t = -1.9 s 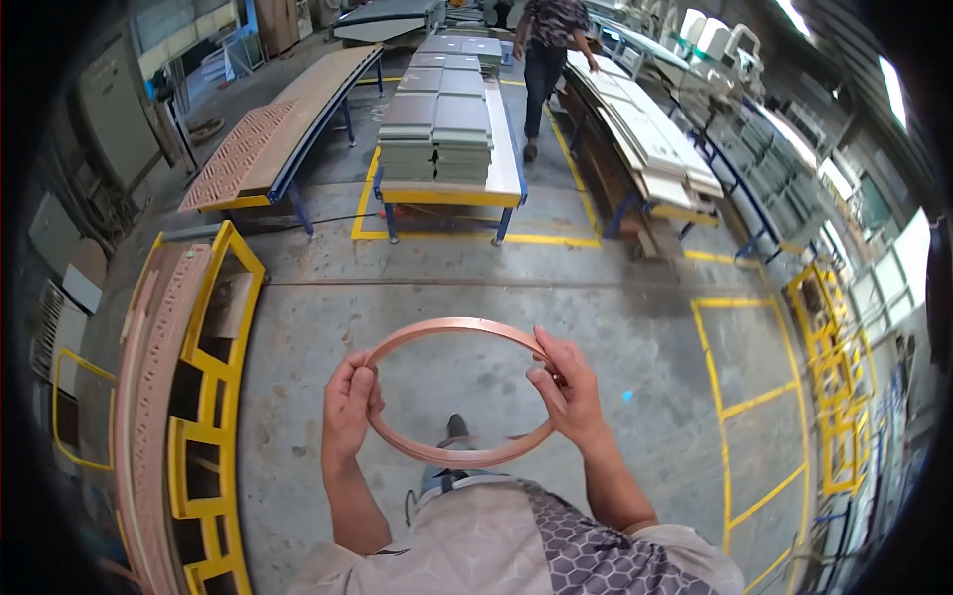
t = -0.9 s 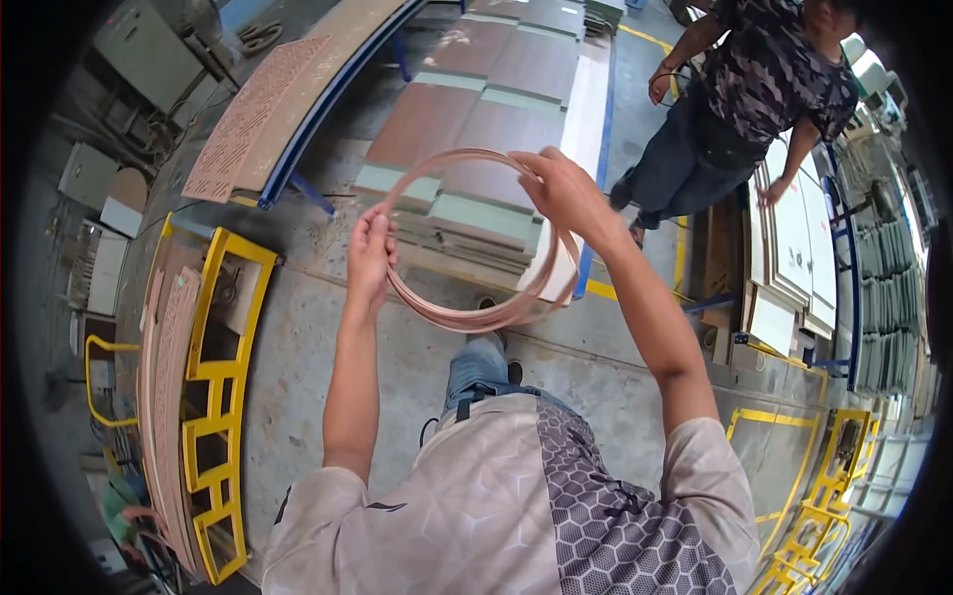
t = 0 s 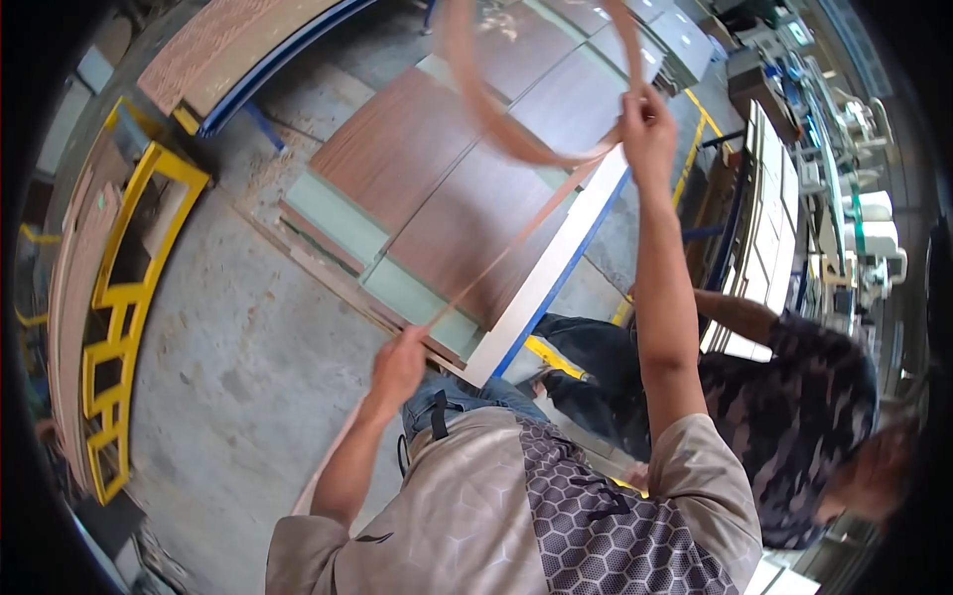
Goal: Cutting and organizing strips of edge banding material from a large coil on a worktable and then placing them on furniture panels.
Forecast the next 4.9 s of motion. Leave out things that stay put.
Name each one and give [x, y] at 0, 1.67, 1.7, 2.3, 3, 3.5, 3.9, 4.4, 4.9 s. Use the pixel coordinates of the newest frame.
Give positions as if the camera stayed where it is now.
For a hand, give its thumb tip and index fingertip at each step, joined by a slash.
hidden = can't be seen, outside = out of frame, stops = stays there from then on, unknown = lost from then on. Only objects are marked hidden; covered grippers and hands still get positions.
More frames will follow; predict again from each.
coil of brown edge banding: [542, 67] [458, 201] [457, 201] [465, 198] [472, 202] [484, 196] [471, 208] [494, 211] [492, 211]
left hand: [420, 338]/[425, 320] [470, 272]/[482, 249] [465, 275]/[478, 251] [463, 275]/[474, 254] [456, 267]/[459, 256] [462, 267]/[463, 260] [469, 281]/[474, 264] [475, 287]/[485, 270] [472, 285]/[480, 275]
right hand: [631, 97]/[638, 86] [509, 270]/[500, 251] [515, 267]/[503, 253] [496, 287]/[489, 262] [525, 263]/[516, 253] [533, 250]/[523, 238] [499, 276]/[497, 271] [481, 251]/[486, 241] [458, 212]/[459, 208]

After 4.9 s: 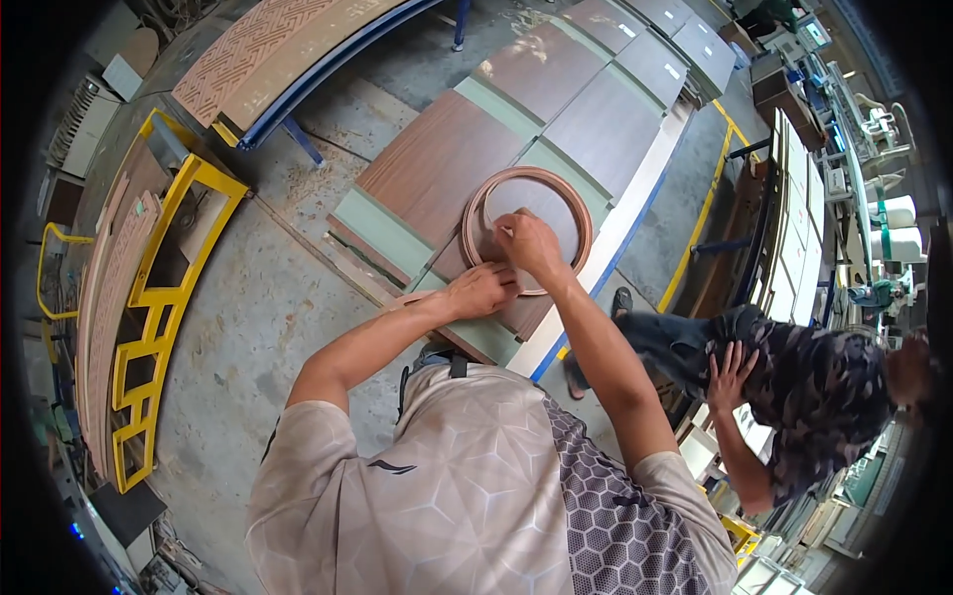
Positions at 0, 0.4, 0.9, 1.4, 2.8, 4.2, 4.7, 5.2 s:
coil of brown edge banding: [526, 231] [525, 221] [512, 222] [470, 216] [477, 218] [476, 216] [481, 215] [493, 215]
left hand: [508, 300]/[516, 291] [492, 294]/[502, 270] [482, 284]/[485, 270] [468, 283]/[470, 274] [476, 291]/[492, 267] [478, 285]/[479, 272] stops
right hand: [495, 232]/[495, 228] [495, 274]/[494, 264] [503, 291]/[492, 277] [489, 283]/[487, 274] [525, 281]/[504, 261] [533, 266]/[516, 244] [521, 280]/[504, 265] [537, 272]/[522, 261]

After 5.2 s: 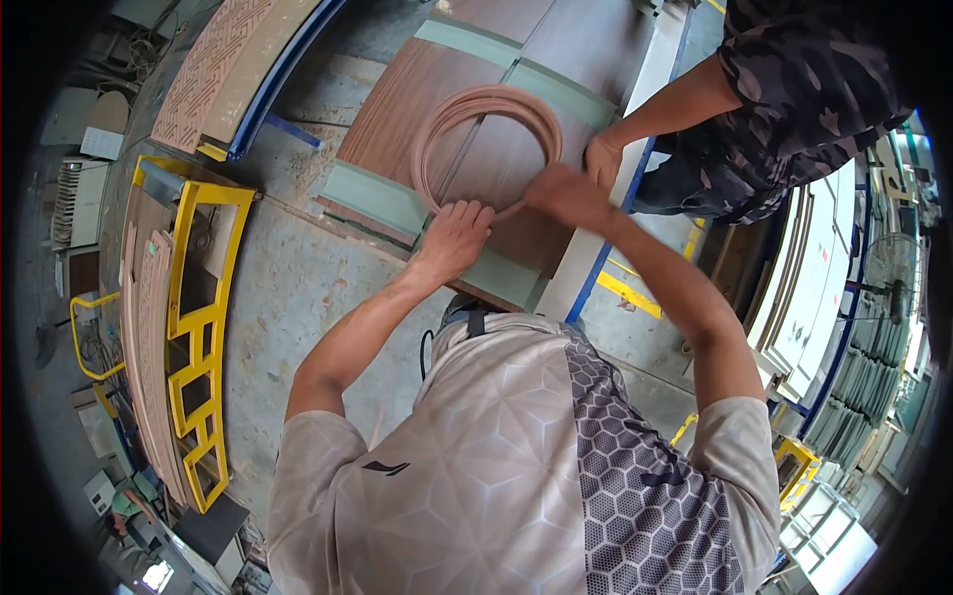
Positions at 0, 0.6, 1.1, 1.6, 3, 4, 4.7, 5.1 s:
right hand: [548, 205]/[529, 196] [525, 213]/[510, 201] [554, 201]/[536, 188] [539, 182]/[527, 173] [550, 180]/[529, 167] [541, 182]/[522, 170] [543, 188]/[526, 176] [555, 172]/[535, 160]

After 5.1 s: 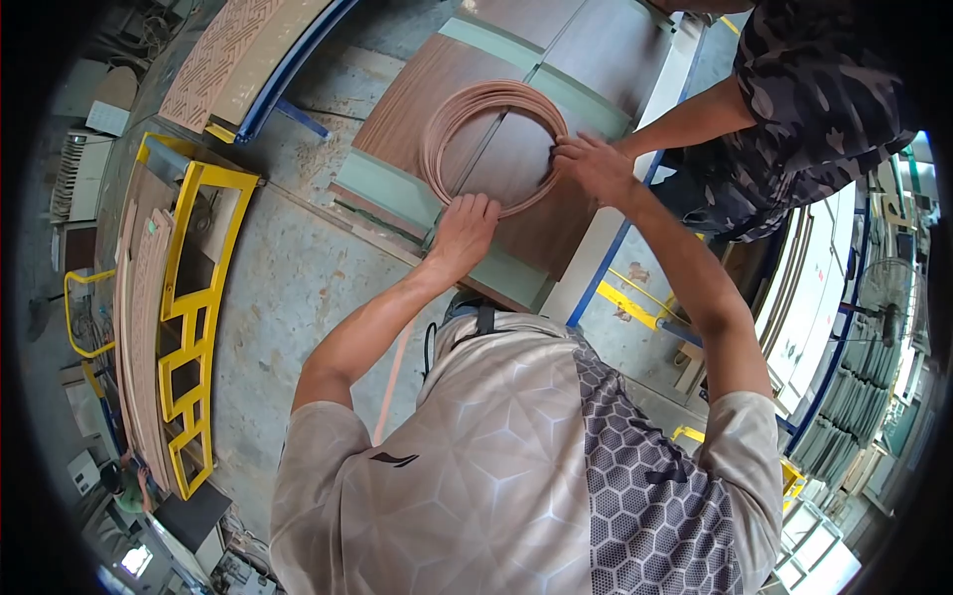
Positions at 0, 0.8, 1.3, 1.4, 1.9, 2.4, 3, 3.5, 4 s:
coil of brown edge banding: [494, 150] [472, 145] [503, 145] [518, 137] [481, 142] [489, 153] [497, 151] [500, 149] [473, 154]
left hand: [490, 226]/[488, 216] [488, 220]/[487, 192] [490, 217]/[488, 194] [496, 216]/[496, 199] [487, 214]/[485, 203] [493, 227]/[487, 217] stops
right hand: [567, 177]/[549, 163] [535, 191]/[521, 176] [587, 172]/[565, 157] [582, 166]/[562, 152] [544, 170]/[543, 166] [530, 208]/[522, 199] [553, 171]/[551, 165] [540, 185]/[535, 178] [514, 208]/[510, 198]

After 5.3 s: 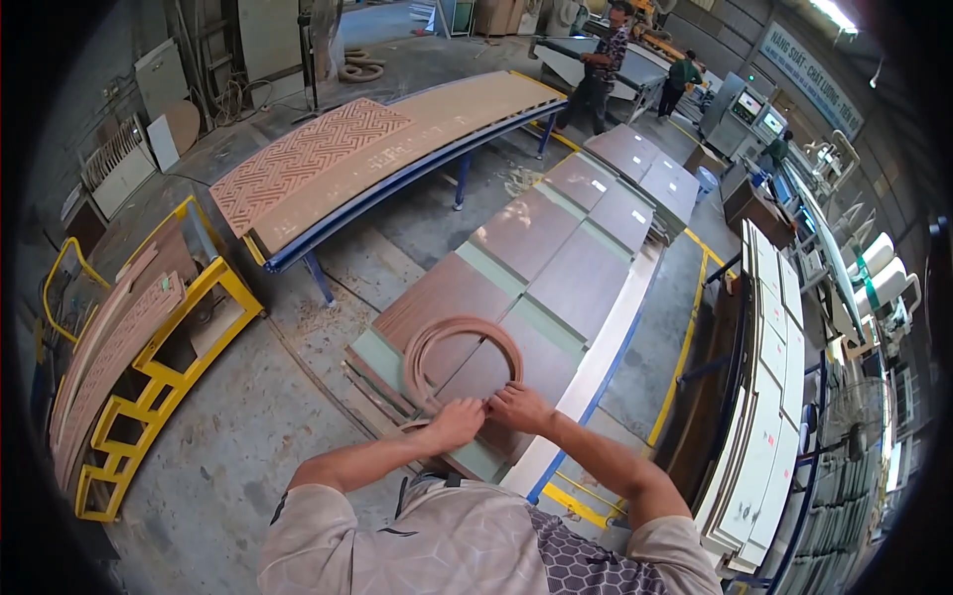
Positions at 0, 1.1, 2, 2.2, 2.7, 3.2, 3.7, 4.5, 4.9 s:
coil of brown edge banding: [463, 367] [492, 354] [481, 361] [496, 357] [493, 355] [493, 369] [488, 363] [486, 366] [484, 357]
left hand: [473, 419]/[482, 399] [472, 412]/[479, 397] [479, 418]/[488, 401] [472, 407]/[480, 387] [477, 412]/[482, 403] [481, 424]/[480, 416] [469, 415]/[465, 408] [466, 419]/[461, 412] [466, 411]/[463, 404]
right hand: [504, 412]/[500, 400] [522, 401]/[520, 391] [517, 408]/[516, 398] [544, 389]/[543, 382] [522, 400]/[520, 394] [513, 416]/[511, 409] [516, 411]/[522, 399] [504, 407]/[510, 399] [508, 403]/[508, 395]

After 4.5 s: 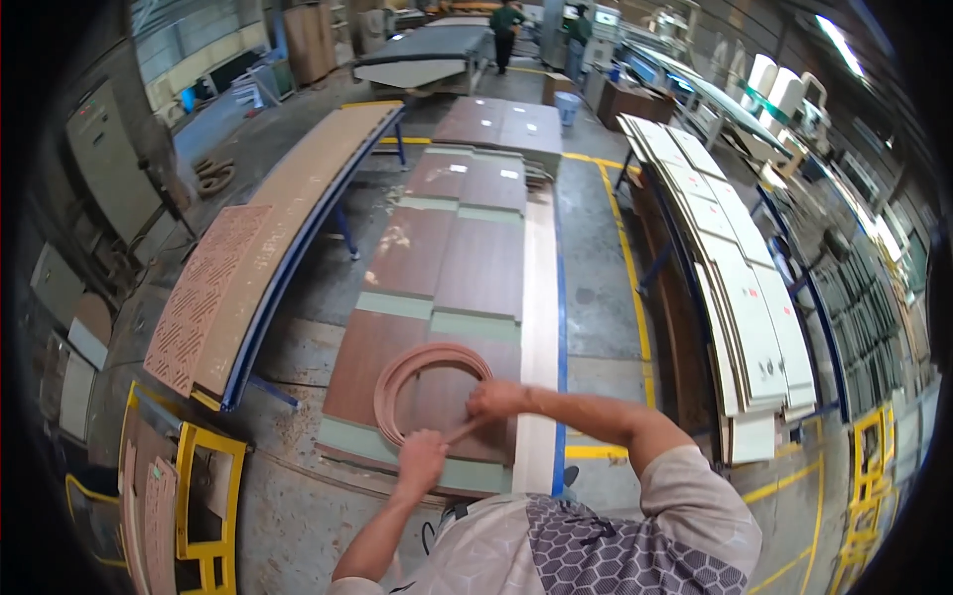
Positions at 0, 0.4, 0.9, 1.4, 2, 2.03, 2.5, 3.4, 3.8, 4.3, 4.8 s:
left hand: [447, 451]/[438, 447] [442, 444]/[435, 440] [430, 447]/[424, 441] [426, 440]/[420, 419] [444, 447]/[437, 434] [441, 449]/[433, 438] [454, 443]/[447, 437] [453, 442]/[446, 433] [463, 442]/[453, 431] [456, 438]/[445, 432] [452, 439]/[444, 433]
right hand: [473, 421]/[474, 410] [474, 415]/[470, 408] [478, 402]/[458, 394] [472, 404]/[452, 391] [479, 424]/[463, 418] [480, 424]/[464, 420] [493, 416]/[480, 409] [492, 408]/[490, 398] [495, 410]/[490, 403] [500, 400]/[496, 391] [501, 388]/[494, 384]

